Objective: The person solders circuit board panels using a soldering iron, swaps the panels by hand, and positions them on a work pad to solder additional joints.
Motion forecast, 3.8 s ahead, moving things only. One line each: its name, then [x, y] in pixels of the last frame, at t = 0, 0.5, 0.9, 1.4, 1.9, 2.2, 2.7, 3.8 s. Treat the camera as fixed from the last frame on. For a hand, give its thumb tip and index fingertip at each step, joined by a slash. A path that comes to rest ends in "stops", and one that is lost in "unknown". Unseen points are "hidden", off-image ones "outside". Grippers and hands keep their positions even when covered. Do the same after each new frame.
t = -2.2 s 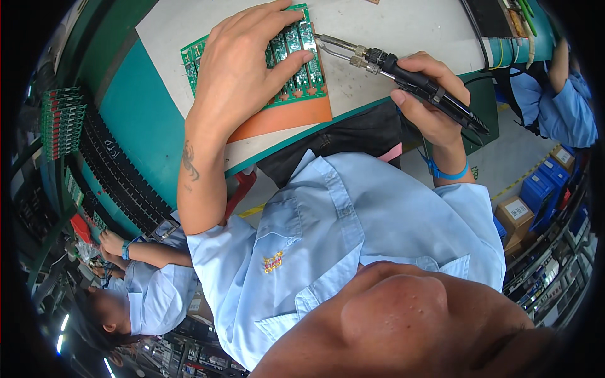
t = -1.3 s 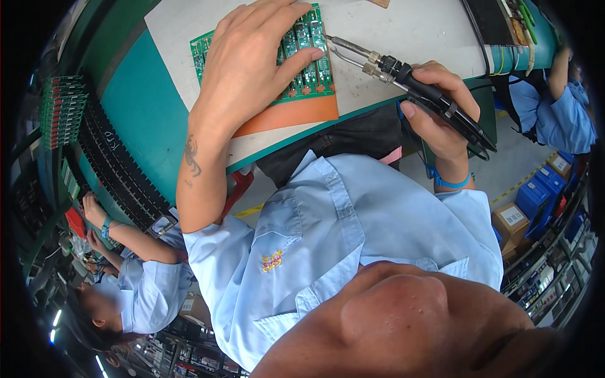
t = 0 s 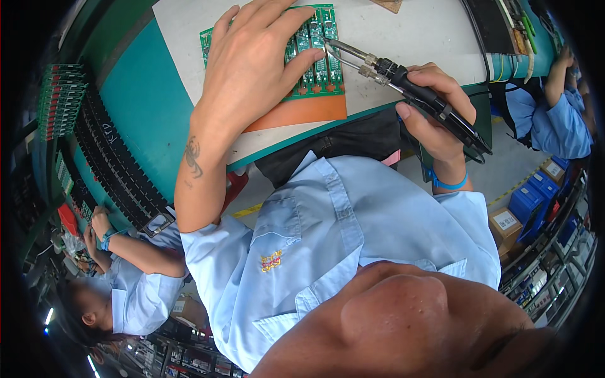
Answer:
black soldering iron with solder feed tube: [412, 87] [400, 79] [405, 82] [432, 62] [388, 78] [388, 78] [401, 81] [384, 78]
right hand: [397, 108]/[405, 76] [387, 100]/[390, 69] [391, 104]/[399, 72] [410, 79]/[429, 49] [377, 99]/[380, 67] [378, 98]/[378, 66] [385, 102]/[390, 68] [374, 99]/[372, 65]

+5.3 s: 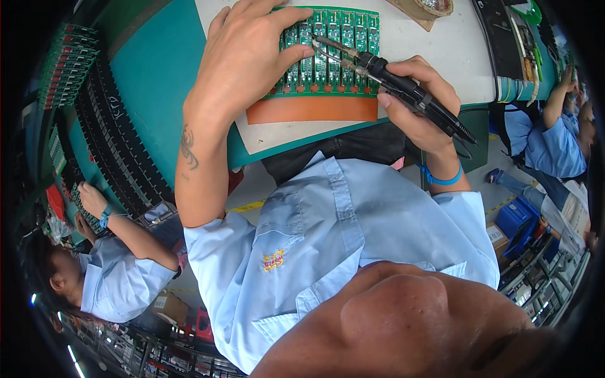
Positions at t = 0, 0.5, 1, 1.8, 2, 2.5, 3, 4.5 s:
black soldering iron with solder feed tube: [396, 83] [402, 87] [388, 80] [435, 76] [470, 58] [393, 91] [388, 81] [388, 85]
right hand: [382, 100]/[386, 70] [385, 105]/[392, 74] [373, 97]/[377, 67] [413, 87]/[435, 59] [436, 65]/[462, 45] [381, 109]/[388, 75] [374, 100]/[377, 67] [372, 99]/[377, 71]

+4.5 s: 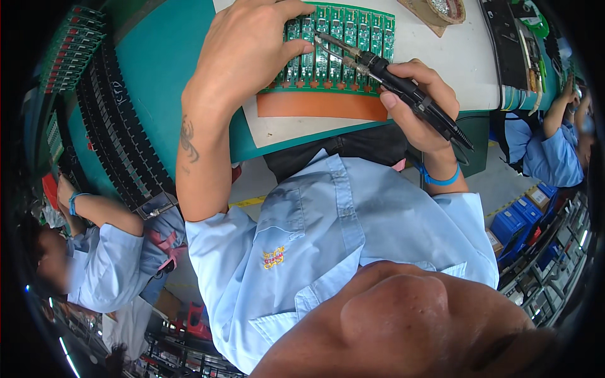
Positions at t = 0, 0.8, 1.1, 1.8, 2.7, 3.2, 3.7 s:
black soldering iron with solder feed tube: [396, 84] [404, 86] [393, 85] [385, 77] [463, 64] [377, 79] [378, 77]
left hand: [299, 46]/[303, 15] [301, 47]/[300, 15] [287, 47]/[290, 13] [285, 48]/[287, 17] [283, 47]/[284, 16] [278, 47]/[280, 16] [277, 47]/[279, 16]
right hand: [380, 98]/[386, 70] [394, 109]/[398, 80] [379, 107]/[380, 75] [369, 94]/[369, 64] [431, 78]/[449, 55] [364, 95]/[362, 65] [363, 92]/[360, 62]

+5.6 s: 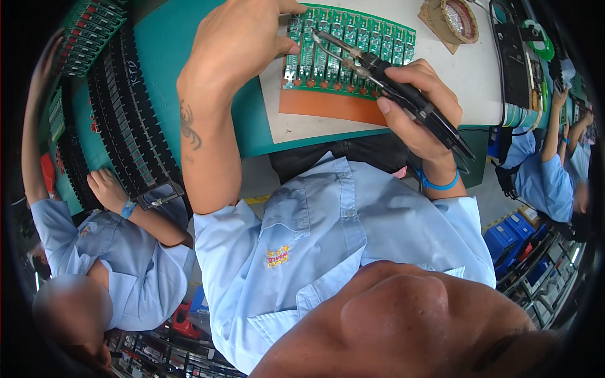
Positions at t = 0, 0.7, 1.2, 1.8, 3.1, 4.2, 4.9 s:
black soldering iron with solder feed tube: [395, 87] [466, 69] [456, 73] [443, 80] [420, 130] [460, 72] [458, 80]
green circuit board panel: [348, 50] [334, 44] [328, 37] [323, 34] [316, 35] [324, 38] [312, 29]
orange work pad: [345, 70] [331, 63] [324, 55] [310, 46] [302, 40] [311, 41] [299, 31]
left hand: [275, 45]/[281, 12] [297, 38]/[308, 2] [368, 116]/[376, 92] [327, 139]/[323, 101] [320, 70]/[359, 48] [314, 86]/[328, 36] [259, 61]/[252, 20]
right hand: [379, 102]/[382, 73] [444, 65]/[466, 53] [434, 59]/[455, 46] [421, 65]/[441, 46] [401, 141]/[413, 116] [430, 58]/[447, 42] [430, 69]/[450, 47]

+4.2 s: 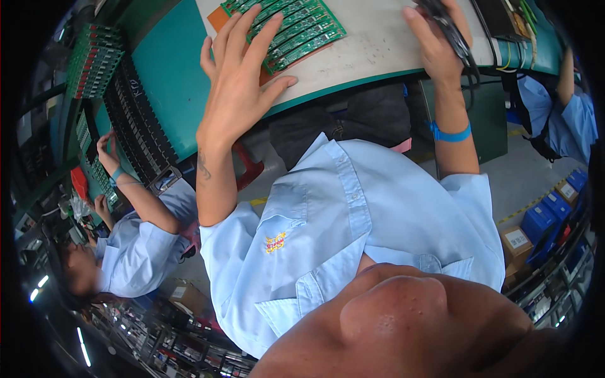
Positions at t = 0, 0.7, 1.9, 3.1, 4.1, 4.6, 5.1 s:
black soldering iron with solder feed tube: [444, 23] [442, 28] [395, 76] [403, 74] [403, 80] [400, 77] [398, 78]
green circuit board panel: [284, 23] [277, 19] [291, 27] [292, 32] stops
orange work pad: [272, 28] [265, 24] [278, 31] [279, 36] [284, 40] stops
left hand: [290, 68]/[284, 19] [239, 59]/[220, 26] [241, 7]/[231, 0] [243, 10]/[234, 6] [236, 9]/[226, 4] stops
right hand: [406, 16]/outside [407, 25]/outside [384, 97]/[377, 64] [393, 93]/[390, 60] [392, 100]/[391, 67] [386, 98]/[386, 65] [386, 98]/[385, 66]

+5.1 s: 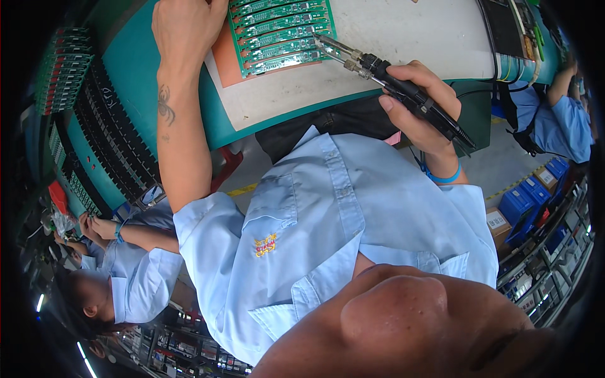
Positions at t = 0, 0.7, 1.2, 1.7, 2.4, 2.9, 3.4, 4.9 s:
black soldering iron with solder feed tube: [397, 84] [397, 83] [466, 42] [402, 69] [409, 64] [400, 55] [402, 56] hidden
right hand: [382, 102]/[386, 72] [381, 103]/[386, 71] [426, 46]/[452, 21] [385, 91]/[389, 56] [389, 85]/[394, 52] [384, 77]/[388, 41] [385, 77]/[390, 41] unknown

